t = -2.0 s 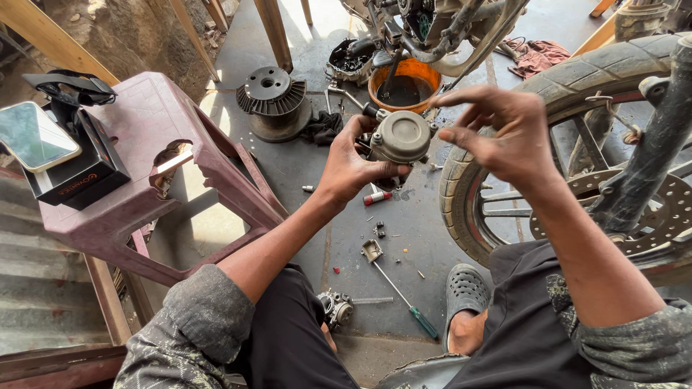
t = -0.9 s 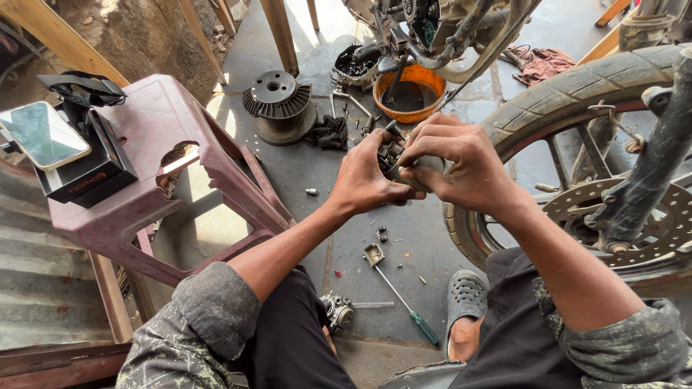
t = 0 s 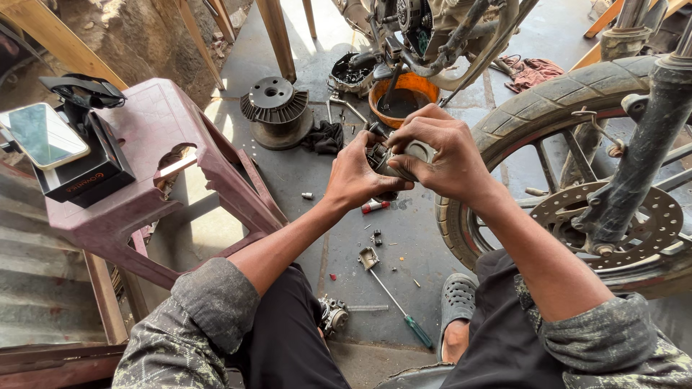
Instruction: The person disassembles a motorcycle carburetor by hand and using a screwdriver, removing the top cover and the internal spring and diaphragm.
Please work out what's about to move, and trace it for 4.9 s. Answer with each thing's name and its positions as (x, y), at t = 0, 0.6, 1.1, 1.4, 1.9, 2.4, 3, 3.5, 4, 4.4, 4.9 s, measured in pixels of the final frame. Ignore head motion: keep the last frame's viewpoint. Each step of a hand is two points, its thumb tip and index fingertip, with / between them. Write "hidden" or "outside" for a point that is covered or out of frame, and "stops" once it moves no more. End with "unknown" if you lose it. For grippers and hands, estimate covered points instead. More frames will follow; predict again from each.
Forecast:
grey metal carburetor with round cover: (389, 159) (390, 154) (380, 158) (375, 151) (368, 162) (360, 167) (350, 184) (358, 195) (365, 195) (372, 196) (373, 196)
long green-handled screwdriver: (402, 310) (402, 310) (402, 310) (402, 310) (383, 272) (377, 284) hidden (523, 102) (507, 104) stops
left hand: (411, 187)/(383, 146) (412, 181)/(382, 137) (388, 178)/(375, 140) (383, 165)/(375, 151) (374, 177)/(363, 160) (369, 196)/(348, 148) (361, 210)/(344, 167) (358, 221)/(347, 177) (365, 218)/(352, 178) (372, 220)/(360, 178) (372, 221)/(361, 180)
right hand: (392, 161)/(392, 143) (404, 143)/(406, 137) (441, 150)/(449, 146) (401, 260)/(410, 254) (409, 300)/(409, 286) (396, 298)/(387, 277) (421, 218)/(414, 211) (553, 88)/(532, 95) (547, 106)/(526, 115) (552, 105)/(528, 115) (558, 100)/(532, 111)

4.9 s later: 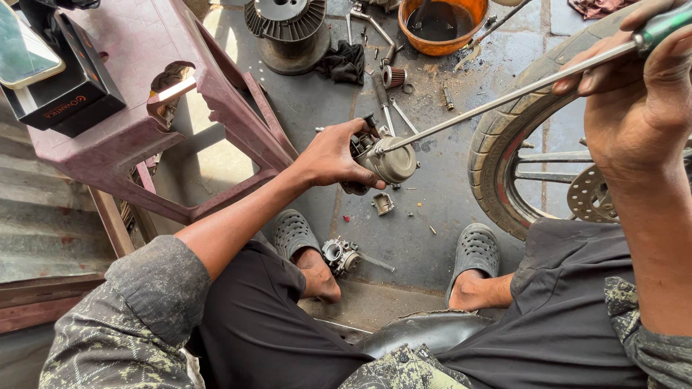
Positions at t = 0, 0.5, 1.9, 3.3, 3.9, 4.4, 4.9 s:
grey metal carburetor with round cover: (384, 158) (386, 164) (390, 162) (399, 160) (398, 160) (396, 161) (387, 160)
long green-handled screwdriver: (584, 65) (583, 60) (588, 68) (618, 80) (617, 84) (604, 63) (573, 47)
left hand: (380, 187)/(373, 137) (378, 191)/(376, 144) (384, 190)/(380, 137) (391, 188)/(388, 135) (391, 190)/(388, 136) (387, 188)/(384, 138) (380, 188)/(375, 138)
right hand: (644, 57)/(601, 68) (655, 48)/(606, 61) (634, 51)/(630, 45) (669, 64)/(650, 62) (672, 67)/(653, 60) (669, 64)/(648, 56) (580, 50)/(573, 36)

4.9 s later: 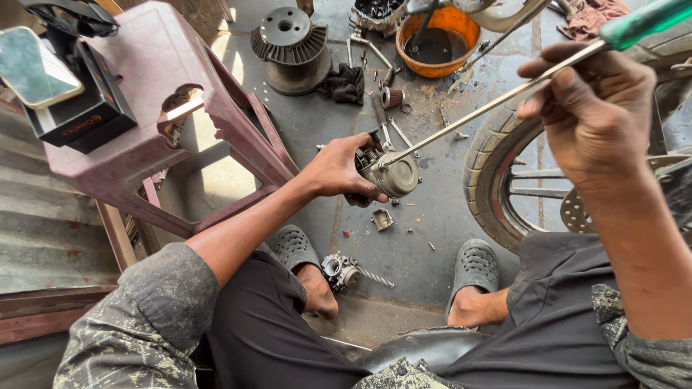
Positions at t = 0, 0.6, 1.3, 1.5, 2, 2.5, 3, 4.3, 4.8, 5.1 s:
grey metal carburetor with round cover: (388, 173) (380, 165) (382, 165) (383, 165) (388, 165) (388, 166) (388, 167) (384, 162) (381, 153) (380, 149)
long green-handled screwdriver: (555, 70) (530, 52) (527, 45) (535, 55) (544, 62) (545, 65) (548, 68) (543, 72) (583, 45) (572, 48)
left hand: (381, 200)/(376, 152) (377, 193)/(367, 147) (379, 192)/(369, 144) (379, 191)/(371, 144) (382, 193)/(375, 145) (382, 193)/(375, 145) (383, 194)/(376, 145) (380, 189)/(371, 141) (379, 180)/(369, 132) (378, 177)/(369, 132)
right hand: (566, 71)/(559, 57) (509, 64)/(507, 54) (497, 85)/(498, 57) (485, 76)/(496, 69) (496, 74)/(499, 63) (503, 84)/(509, 53) (496, 92)/(507, 62) (469, 101)/(469, 98) (520, 65)/(524, 67) (510, 70)/(514, 76)

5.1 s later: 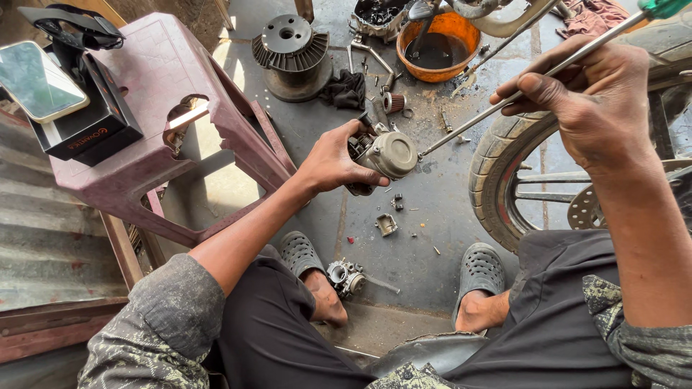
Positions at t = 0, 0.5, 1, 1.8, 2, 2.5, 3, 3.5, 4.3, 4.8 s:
right hand: (520, 74)/(523, 80) (518, 78)/(518, 85) (525, 74)/(526, 77) (521, 83)/(520, 85) (516, 79)/(513, 86) (514, 78)/(514, 86) (519, 77)/(518, 81) (514, 87)/(515, 85) (514, 82)/(521, 58) (522, 67)/(550, 5)

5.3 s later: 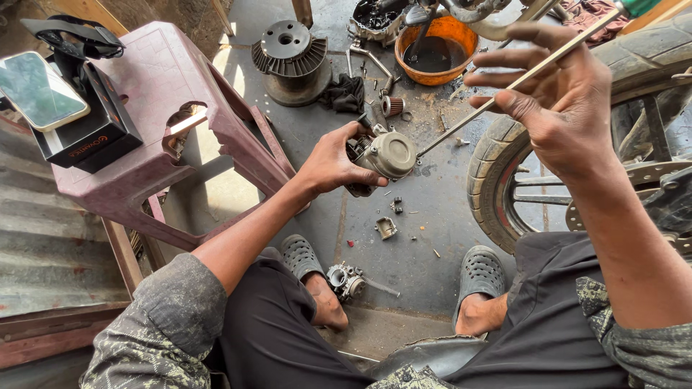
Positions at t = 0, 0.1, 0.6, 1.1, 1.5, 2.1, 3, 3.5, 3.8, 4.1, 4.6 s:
grey metal carburetor with round cover: (384, 155) (386, 154) (385, 150) (387, 150) (389, 150) (393, 139) (408, 115) (406, 102) (384, 104) (368, 112) (362, 119)
long green-handled screwdriver: (566, 50) (566, 41) (579, 44) (577, 42) (574, 41) (485, 64) (471, 120) (469, 128) (453, 130) (443, 135) (440, 148)
left hand: (383, 183)/(372, 137) (383, 183)/(373, 137) (384, 180)/(372, 134) (386, 180)/(374, 133) (389, 179)/(377, 133) (392, 171)/(388, 123) (443, 136)/(404, 104) (443, 118)/(413, 98) (419, 119)/(385, 95) (399, 127)/(366, 95) (396, 133)/(373, 110)
right hand: (498, 87)/(517, 26) (497, 84)/(508, 48) (500, 76)/(517, 77) (506, 76)/(517, 69) (501, 77)/(522, 78) (469, 86)/(478, 86) (426, 110)/(444, 112) (437, 109)/(443, 99) (417, 117)/(422, 103) (404, 124)/(407, 110) (399, 144)/(399, 124)

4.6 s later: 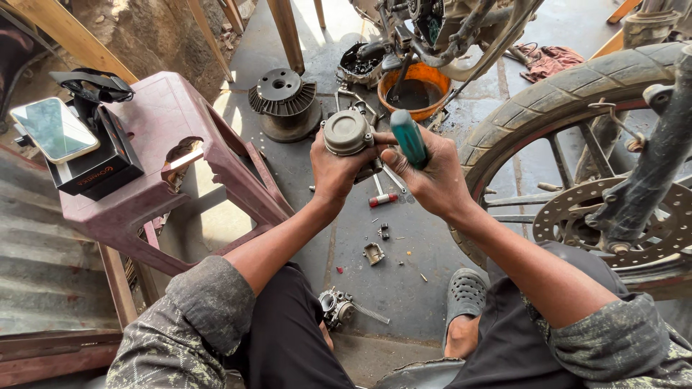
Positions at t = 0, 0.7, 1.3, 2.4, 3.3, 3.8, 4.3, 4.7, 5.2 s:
grey metal carburetor with round cover: (349, 136) (347, 155) (363, 171) (381, 204) (384, 204) (384, 204) (384, 203) (357, 197) (342, 210)
long green-handled screwdriver: (416, 158) (416, 171) (481, 131) (513, 109) (519, 109) (521, 109) (513, 106) (484, 127) (471, 178)
left hand: (380, 148)/(359, 129) (375, 171)/(361, 150) (392, 192)/(371, 159) (395, 231)/(394, 189) (397, 231)/(394, 189) (397, 232)/(389, 201) (394, 230)/(389, 197) (365, 222)/(361, 192) (343, 234)/(338, 205)
right hand: (381, 155)/(381, 139) (383, 181)/(376, 161) (491, 85)/(487, 107) (590, 51)/(569, 92) (593, 50)/(577, 88) (590, 50)/(584, 83) (597, 49)/(557, 73) (570, 93)/(557, 98) (520, 183)/(539, 165)

